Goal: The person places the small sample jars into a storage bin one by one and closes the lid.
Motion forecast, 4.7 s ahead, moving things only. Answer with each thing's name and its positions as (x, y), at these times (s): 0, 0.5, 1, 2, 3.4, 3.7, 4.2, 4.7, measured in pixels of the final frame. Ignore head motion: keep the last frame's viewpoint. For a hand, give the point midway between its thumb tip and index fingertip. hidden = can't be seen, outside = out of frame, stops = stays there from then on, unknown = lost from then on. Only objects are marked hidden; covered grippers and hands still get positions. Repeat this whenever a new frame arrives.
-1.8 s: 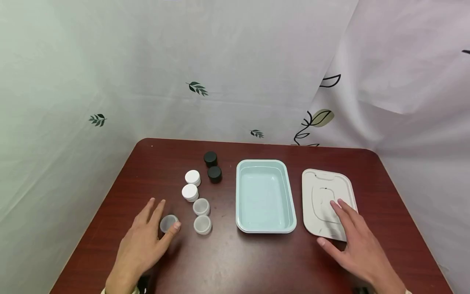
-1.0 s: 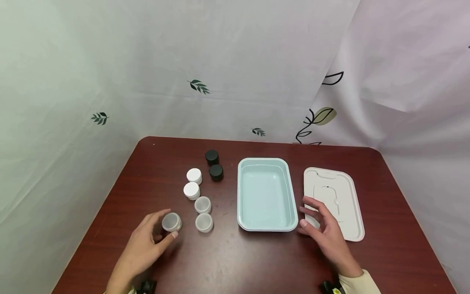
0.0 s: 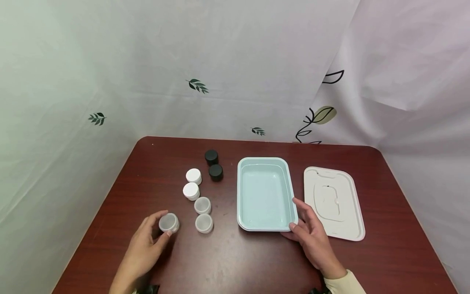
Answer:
clear small sample jar: (169, 223) (183, 207) (243, 185) (273, 177) stops
left hand: (163, 223) (180, 208) (241, 186) (271, 176) (220, 192) (203, 209) (197, 228) (199, 228)

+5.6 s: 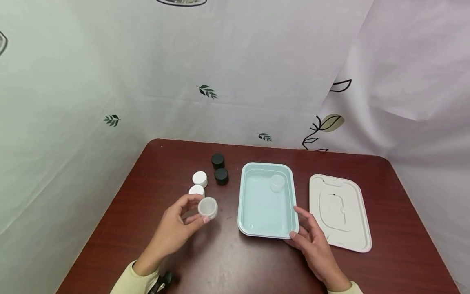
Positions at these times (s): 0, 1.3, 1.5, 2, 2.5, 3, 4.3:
clear small sample jar: (208, 208) (265, 187) (270, 188) (276, 191) (279, 194) stops
left hand: (203, 211) (262, 187) (268, 190) (274, 191) (277, 196) (276, 196) (207, 189)

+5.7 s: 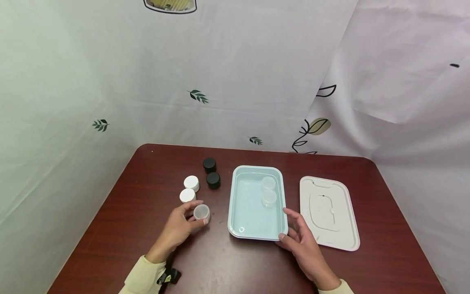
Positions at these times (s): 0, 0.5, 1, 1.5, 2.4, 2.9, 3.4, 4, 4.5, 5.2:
clear small sample jar: (202, 213) (206, 197) (243, 192) (265, 202) (269, 213) stops
left hand: (201, 213) (206, 197) (244, 192) (267, 204) (270, 217) (267, 205) (212, 184) (173, 192) (183, 198) (184, 197)

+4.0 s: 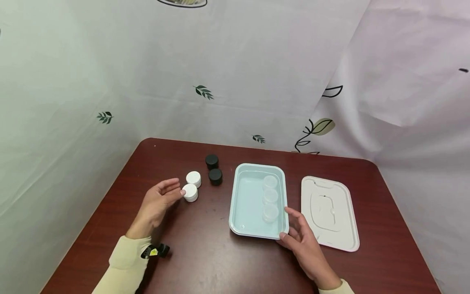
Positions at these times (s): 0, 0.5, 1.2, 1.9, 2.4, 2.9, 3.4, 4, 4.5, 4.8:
white small sample jar: (190, 193) (190, 192) (190, 193) (198, 189) (233, 176) (257, 177) (258, 180) (258, 182) (258, 182) (253, 183)
left hand: (176, 187) (186, 193) (186, 192) (193, 188) (231, 176) (255, 177) (256, 178) (253, 183) (256, 176) (254, 174)

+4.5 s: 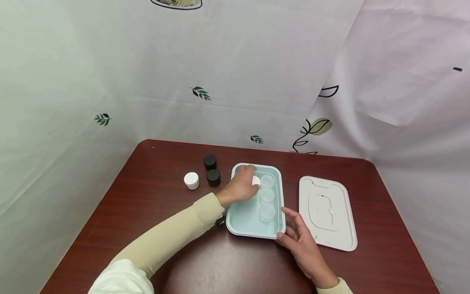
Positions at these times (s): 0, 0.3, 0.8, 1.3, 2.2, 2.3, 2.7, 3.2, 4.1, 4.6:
white small sample jar: (192, 180) (192, 180) (192, 180) (192, 180) (190, 180) (190, 180) (189, 178) (201, 171) (246, 190) (250, 196)
left hand: (254, 177) (251, 174) (216, 159) (176, 164) (185, 180) (185, 180) (182, 177) (195, 171) (243, 188) (246, 196)

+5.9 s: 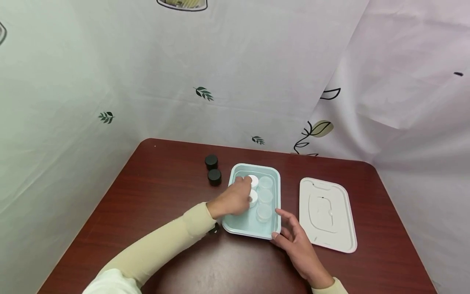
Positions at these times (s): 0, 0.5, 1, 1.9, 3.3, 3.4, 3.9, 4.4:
black small sample jar: (214, 177) (214, 177) (214, 177) (215, 176) (226, 173) (231, 177) (247, 196) (250, 210)
left hand: (247, 192) (224, 162) (202, 163) (211, 175) (223, 171) (228, 175) (245, 198) (250, 212)

